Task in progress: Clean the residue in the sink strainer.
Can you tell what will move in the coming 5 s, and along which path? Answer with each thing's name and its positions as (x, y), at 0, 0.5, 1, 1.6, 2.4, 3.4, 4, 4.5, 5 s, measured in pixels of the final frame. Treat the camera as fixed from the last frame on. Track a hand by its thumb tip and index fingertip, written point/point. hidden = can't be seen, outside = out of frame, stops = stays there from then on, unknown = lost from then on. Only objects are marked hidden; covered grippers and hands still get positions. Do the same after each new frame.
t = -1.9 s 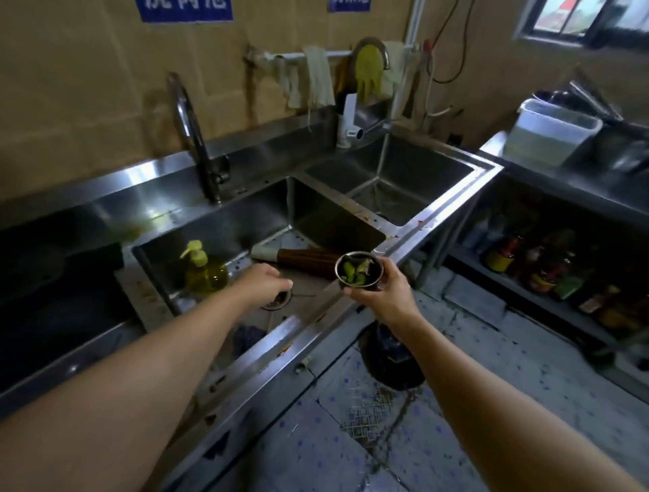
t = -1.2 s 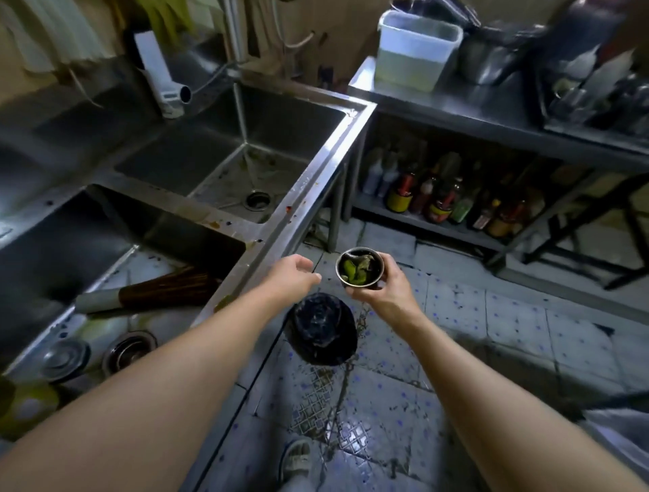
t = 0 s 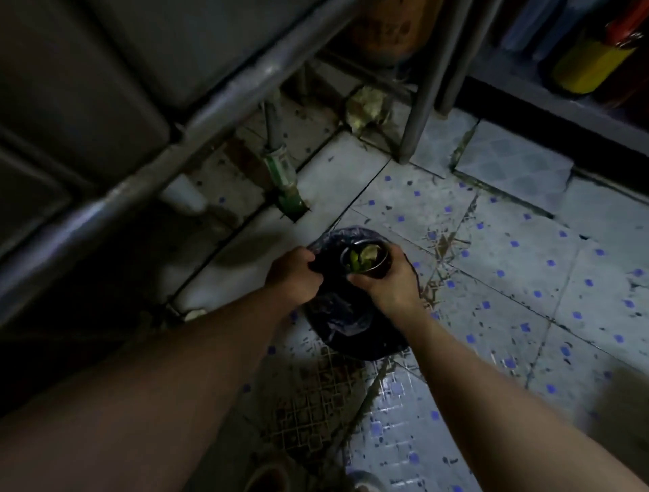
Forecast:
round metal sink strainer basket: (365, 258) (347, 271) (348, 262) (357, 287) (377, 293) hidden hidden hidden hidden
left hand: (319, 274)/(319, 266) (312, 277)/(311, 255) (313, 285)/(313, 263) (319, 299)/(321, 272) (319, 302)/(319, 261) unknown
right hand: (347, 275)/(376, 244) (338, 288)/(358, 253) (340, 277)/(362, 246) (340, 295)/(366, 274) (364, 321)/(392, 273) unknown

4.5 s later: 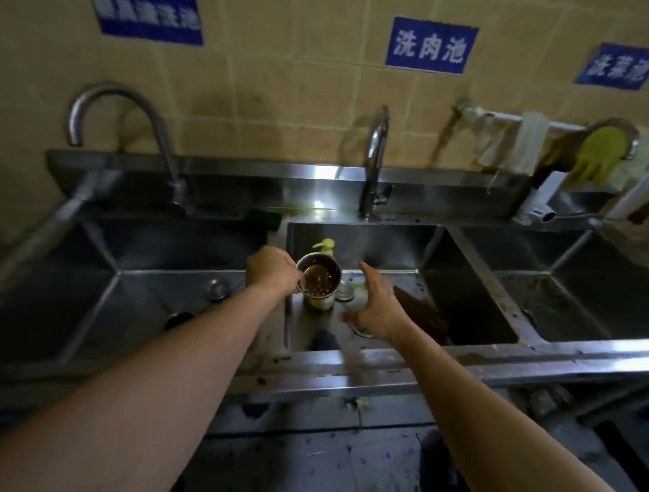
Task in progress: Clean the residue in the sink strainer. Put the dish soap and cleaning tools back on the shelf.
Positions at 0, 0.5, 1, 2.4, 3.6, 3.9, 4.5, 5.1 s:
round metal sink strainer basket: (318, 276) (148, 282) (136, 299) (181, 324) stops
grey dishcloth: hidden (215, 335) (215, 335) (216, 320) (114, 259) (124, 255) (139, 236) (211, 228)
left hand: (300, 272)/(299, 270) (120, 283)/(116, 279) (113, 303)/(111, 301) (167, 321)/(165, 318) (133, 270)/(134, 263) (131, 276)/(128, 268) (162, 244)/(165, 249) (221, 230)/(234, 226)
right hand: (339, 314)/(360, 262) (190, 303)/(207, 257) (170, 300)/(185, 265) (210, 340)/(227, 315) (152, 264)/(149, 259) (167, 258)/(161, 252) (182, 240)/(183, 229) (242, 240)/(247, 221)

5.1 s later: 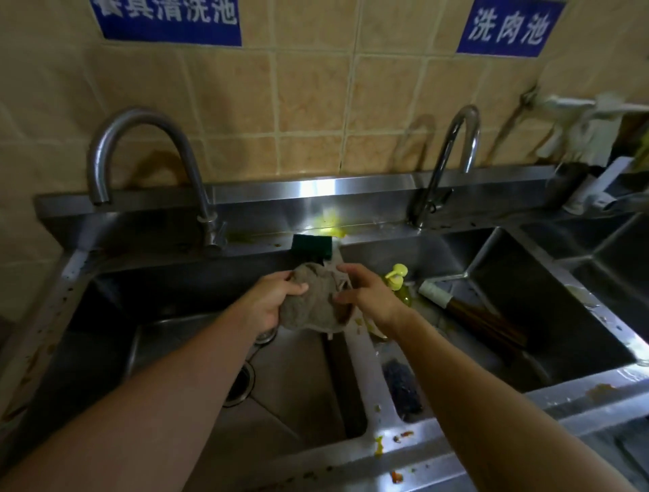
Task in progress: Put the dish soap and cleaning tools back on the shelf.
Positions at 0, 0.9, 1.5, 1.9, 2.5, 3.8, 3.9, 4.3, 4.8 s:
grey dishcloth: (314, 298) (455, 299) (461, 312) (455, 325) (456, 320) (442, 333) (444, 331) (454, 310) (459, 302)
left hand: (305, 288)/(313, 277) (431, 302)/(426, 294) (445, 315)/(439, 300) (445, 327)/(447, 314) (446, 334)/(442, 323) unknown
right hand: (332, 297)/(331, 270) (476, 289)/(471, 282) (476, 302)/(470, 305) (462, 319)/(466, 317) (474, 322)/(454, 301) (435, 317)/(440, 323) (440, 314)/(444, 323) (459, 302)/(448, 296) (474, 319)/(449, 285)

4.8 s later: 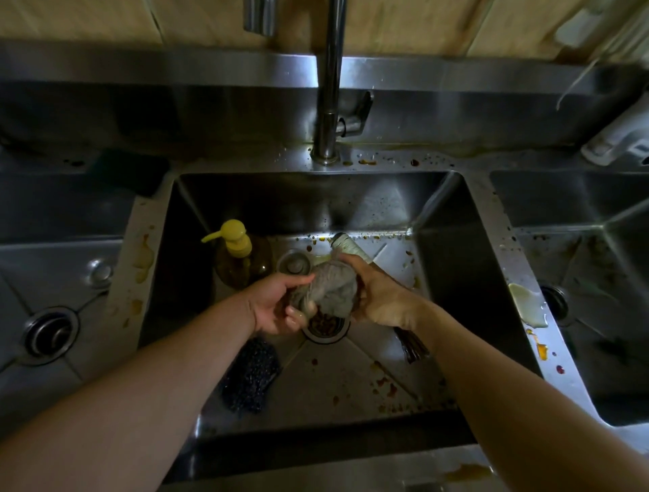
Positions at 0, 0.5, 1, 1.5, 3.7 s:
grey dishcloth: (329, 289) (327, 292) (322, 288) (329, 285) (328, 306)
left hand: (317, 279)/(323, 299) (318, 288)/(325, 306) (309, 277)/(320, 296) (331, 278)/(341, 300) (329, 311)/(327, 315)
right hand: (343, 317)/(331, 257) (344, 277)/(339, 275) (336, 317)/(324, 263) (341, 268)/(331, 270) (326, 298)/(320, 297)

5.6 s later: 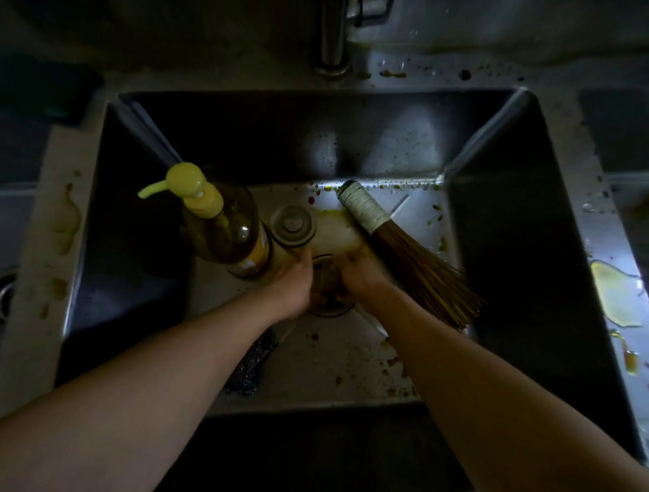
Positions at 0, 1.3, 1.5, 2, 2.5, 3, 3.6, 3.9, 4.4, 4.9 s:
grey dishcloth: (329, 283) (523, 224) (575, 167) (564, 156) (584, 169) stops
yellow dish soap pump bottle: (224, 228) (224, 228) (224, 228) (224, 228) (224, 228) (213, 240) (225, 233) (221, 240) (215, 242) (216, 244)
steel wool scourer: (250, 365) (250, 365) (250, 365) (250, 365) (250, 365) (250, 365) (250, 365) (250, 365) (236, 363) (282, 293)
left hand: (316, 289)/(308, 255) (452, 212)/(445, 210) (463, 199)/(451, 202) (431, 193)/(425, 195) (391, 215)/(399, 217) (203, 216)/(160, 205) (218, 178)/(197, 164) (214, 188)/(193, 176) (210, 183)/(191, 180) (210, 184)/(194, 180)
right hand: (337, 254)/(331, 264) (613, 220)/(601, 185) outside (566, 170)/outside (513, 181)/(547, 130) (298, 251)/(320, 201) (256, 243)/(269, 202) (259, 280)/(274, 238) (248, 356)/(217, 323) (289, 299)/(286, 277)

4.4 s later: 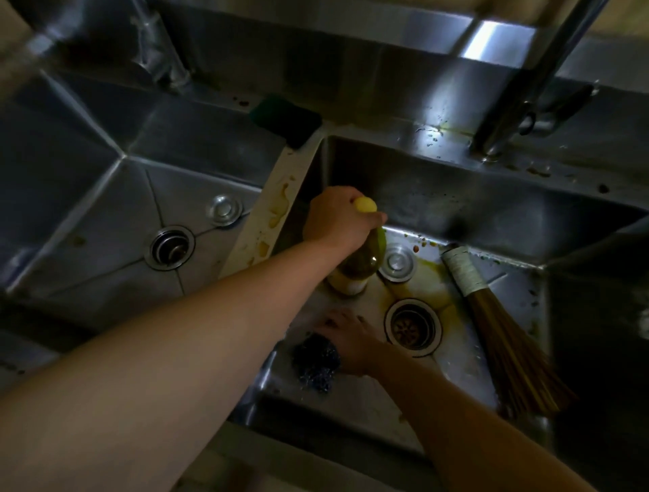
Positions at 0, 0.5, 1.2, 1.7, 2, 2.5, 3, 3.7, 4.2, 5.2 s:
yellow dish soap pump bottle: (356, 255) (355, 256) (353, 257) (354, 257) (360, 257) (381, 242) (382, 242) (325, 214) outside outside
steel wool scourer: (316, 362) (381, 314) (426, 287) (422, 302) (439, 273) (485, 252) (484, 287) (466, 170) outside outside
left hand: (386, 211)/(370, 205) (387, 212)/(372, 205) (381, 212)/(366, 201) (385, 210)/(366, 202) (395, 211)/(376, 202) (461, 158)/(413, 149) (503, 124)/(427, 125) unknown
right hand: (331, 360)/(313, 321) (392, 321)/(391, 303) (438, 299)/(442, 290) (443, 307)/(445, 300) (451, 291)/(455, 284) (495, 277)/(517, 267) (517, 312)/(522, 311) (494, 197)/(539, 173) outside unknown

